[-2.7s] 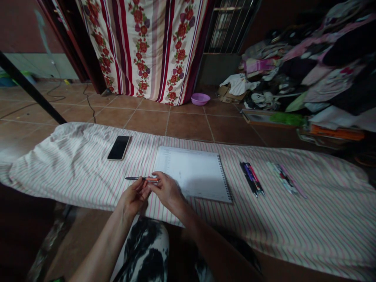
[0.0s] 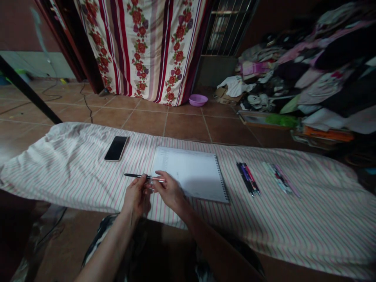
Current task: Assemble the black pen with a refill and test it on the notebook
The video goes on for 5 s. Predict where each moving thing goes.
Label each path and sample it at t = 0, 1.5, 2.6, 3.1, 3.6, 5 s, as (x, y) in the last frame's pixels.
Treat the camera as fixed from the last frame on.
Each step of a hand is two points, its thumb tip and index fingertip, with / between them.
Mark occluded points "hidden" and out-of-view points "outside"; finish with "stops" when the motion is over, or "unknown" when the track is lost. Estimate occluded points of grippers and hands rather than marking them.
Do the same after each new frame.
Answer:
black pen with orange end: (144, 177) (146, 172) (147, 173) (152, 174) (155, 175) (173, 182)
left hand: (148, 175)/(147, 180) (149, 170)/(147, 174) (153, 172)/(152, 177) (154, 172)/(156, 176) (157, 173)/(157, 178) (174, 178)/(172, 187)
right hand: (154, 181)/(154, 173) (158, 177)/(156, 174) (159, 177)/(157, 175) (162, 177)/(160, 174) (163, 176)/(164, 176) (178, 178)/(169, 175)

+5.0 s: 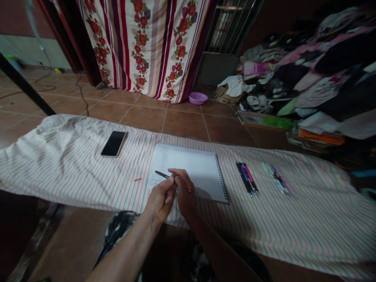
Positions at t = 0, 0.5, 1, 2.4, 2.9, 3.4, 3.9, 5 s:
black pen with orange end: (173, 180) (175, 182) (178, 181) (191, 175) (191, 177) (202, 173) (193, 188) (192, 181)
left hand: (174, 176)/(172, 186) (177, 177)/(172, 187) (179, 181)/(173, 189) (171, 188)/(174, 184) (174, 189)/(174, 187) (181, 190)/(183, 191) unknown
right hand: (178, 176)/(169, 173) (178, 177)/(168, 176) (178, 179)/(168, 180) (191, 171)/(182, 174) (189, 172)/(181, 177) (203, 167)/(195, 169) (189, 192)/(185, 180) (190, 195)/(196, 176)

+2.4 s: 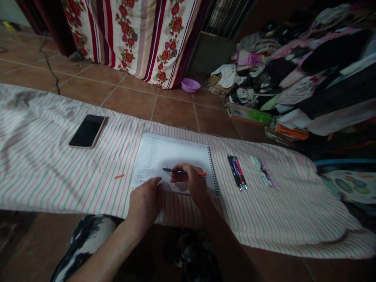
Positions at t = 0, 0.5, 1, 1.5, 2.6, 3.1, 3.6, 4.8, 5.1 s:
black pen with orange end: (184, 172) (183, 174) (196, 169) (186, 187) (184, 178) (182, 175) (187, 178) (228, 198) (243, 210)
left hand: (160, 186)/(163, 180) (163, 187)/(163, 183) (172, 188)/(173, 188) unknown
right hand: (183, 167)/(173, 170) (182, 168)/(172, 173) (198, 162)/(188, 164) (182, 192)/(177, 178) (181, 195)/(190, 172) (189, 186)/(191, 177) (189, 184)/(189, 176) (233, 196)/(224, 188) (248, 207)/(240, 199)

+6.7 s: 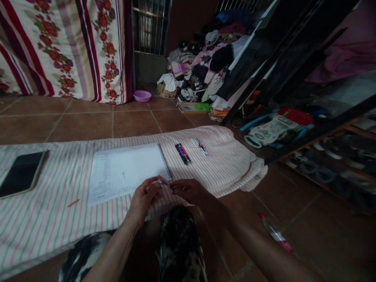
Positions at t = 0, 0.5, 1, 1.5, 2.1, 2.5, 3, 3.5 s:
black pen with orange end: (173, 190) (142, 184) (135, 194) (129, 198) (120, 200) (117, 199) (108, 197) (93, 198)
left hand: (160, 183)/(159, 179) (136, 176)/(137, 177) (129, 177)/(130, 184) (123, 176)/(128, 179) (120, 178)/(122, 177) (118, 177)/(122, 178) (109, 180)/(115, 186) (90, 182)/(98, 184)
right hand: (174, 191)/(168, 186) (146, 188)/(142, 185) (135, 193)/(128, 189) (127, 193)/(129, 187) unknown

